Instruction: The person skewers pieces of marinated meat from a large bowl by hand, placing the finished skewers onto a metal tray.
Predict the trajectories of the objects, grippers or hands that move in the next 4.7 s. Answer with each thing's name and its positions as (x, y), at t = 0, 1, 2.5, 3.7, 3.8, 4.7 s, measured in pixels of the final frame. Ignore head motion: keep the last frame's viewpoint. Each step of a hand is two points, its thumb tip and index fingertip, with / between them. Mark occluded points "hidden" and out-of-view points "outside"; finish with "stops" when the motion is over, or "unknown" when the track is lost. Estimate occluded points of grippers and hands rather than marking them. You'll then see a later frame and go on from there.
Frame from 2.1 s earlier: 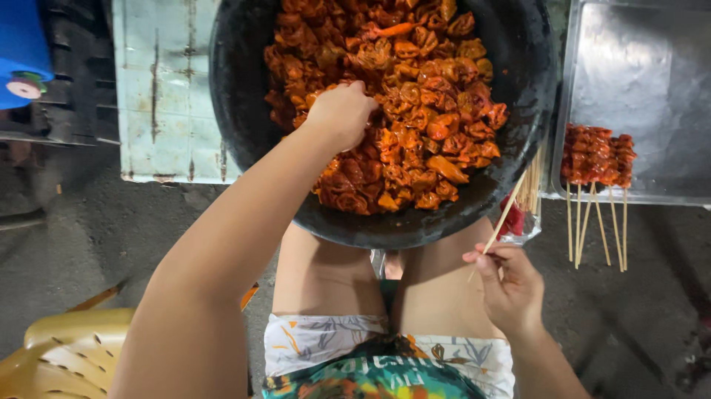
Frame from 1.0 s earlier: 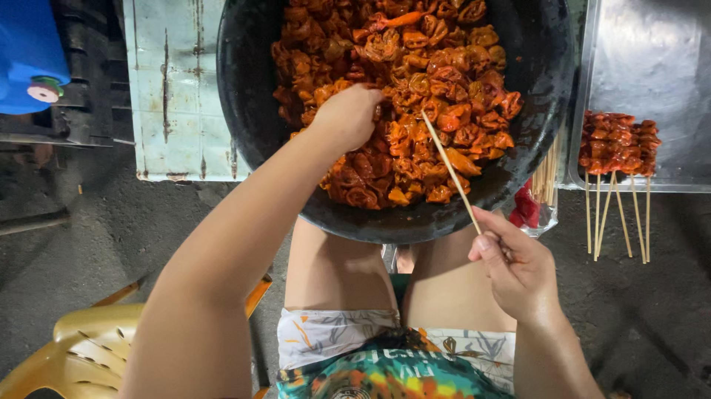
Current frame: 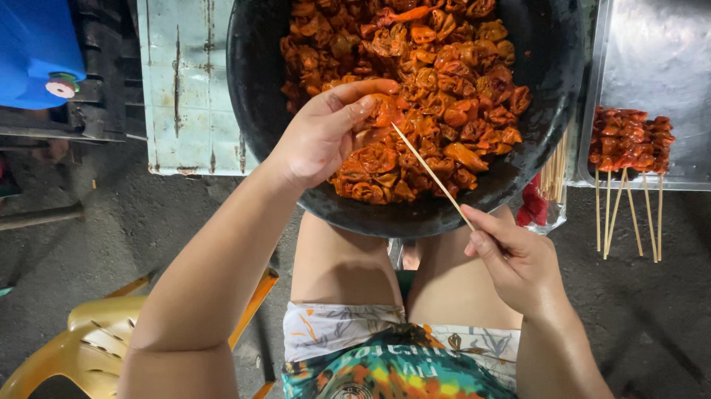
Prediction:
bamboo skewer: (433, 177) (421, 163) (472, 143) (478, 146) (480, 149) (448, 183)
marinated meat piece: (381, 111) hidden (472, 145) (478, 146) (480, 150) (449, 180)
left hand: (369, 99)/(389, 88) (403, 161)/(426, 123) (420, 136)/(415, 101) (409, 168)/(408, 145) (408, 161)/(402, 150) (381, 123)/(377, 114)
right hand: (475, 237)/(469, 209) (455, 225)/(451, 199) (491, 211)/(491, 184) (493, 217)/(497, 187) (496, 219)/(499, 190) (483, 240)/(479, 215)

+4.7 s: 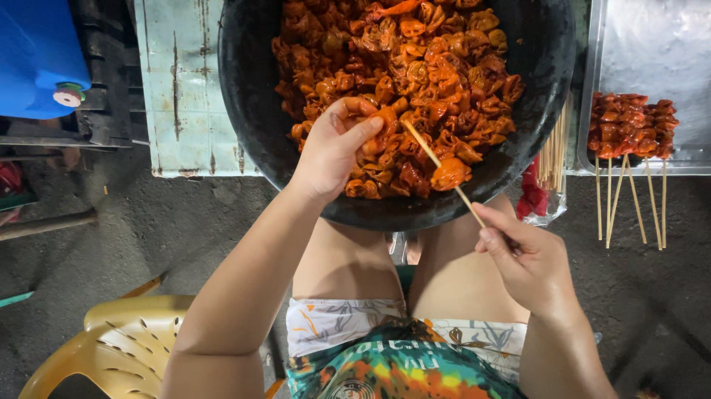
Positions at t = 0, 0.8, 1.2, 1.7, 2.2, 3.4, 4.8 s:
bamboo skewer: (448, 177) (459, 173) (437, 186) (434, 192) (433, 179) (433, 188) (433, 192)
marinated meat piece: (449, 174) (458, 171) (436, 183) (432, 187) (438, 181) (433, 188) (431, 190)
marinated meat piece: (383, 121) (381, 139) (379, 133) (383, 140) (427, 169) (429, 179) (425, 181)
marinated meat piece: hidden hidden hidden hidden hidden (363, 133) (393, 141)
left hand: (376, 119)/(373, 110) (391, 140)/(395, 134) (369, 129)/(380, 123) (379, 136)/(387, 130) (415, 173)/(428, 161) (361, 129)/(365, 123) (379, 136)/(385, 132)
right hand: (486, 234)/(481, 208) (491, 234)/(488, 207) (477, 240)/(471, 215) (474, 242)/(468, 216) (470, 235)/(463, 208) (472, 241)/(465, 215) (467, 240)/(460, 216)

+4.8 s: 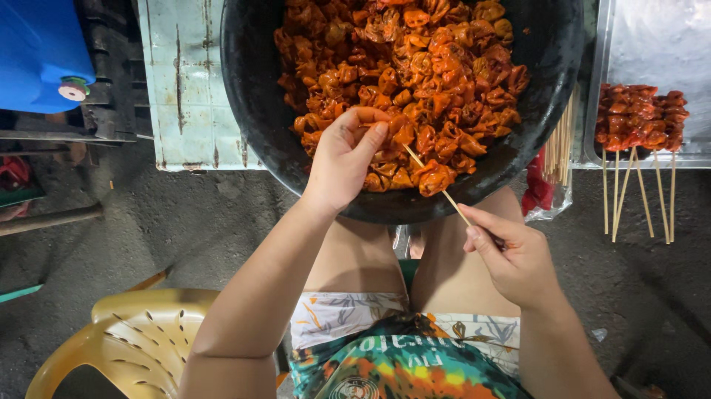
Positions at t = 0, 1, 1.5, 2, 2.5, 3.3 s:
bamboo skewer: (438, 184) (424, 170) (462, 142) (472, 163) (446, 184) (438, 182)
marinated meat piece: (435, 182) (434, 171) (465, 151) (474, 169) (448, 188) (439, 186)
marinated meat piece: (430, 173) (428, 161) (460, 139) (469, 156) (440, 177) (434, 176)
marinated meat piece: (398, 132) (415, 145) (449, 122) (460, 142) (429, 167) (427, 167)
marinated meat piece: hidden hidden hidden (398, 125) (398, 130) (417, 152)
left hand: (382, 127)/(389, 123) (425, 163)/(426, 140) (409, 166)/(422, 156) (406, 137)/(405, 129) (382, 126)/(388, 108) (408, 161)/(424, 132)
right hand: (472, 233)/(465, 209) (456, 221)/(449, 195) (487, 206)/(484, 180) (500, 225)/(497, 199) (484, 239)/(478, 212) (472, 234)/(464, 210)

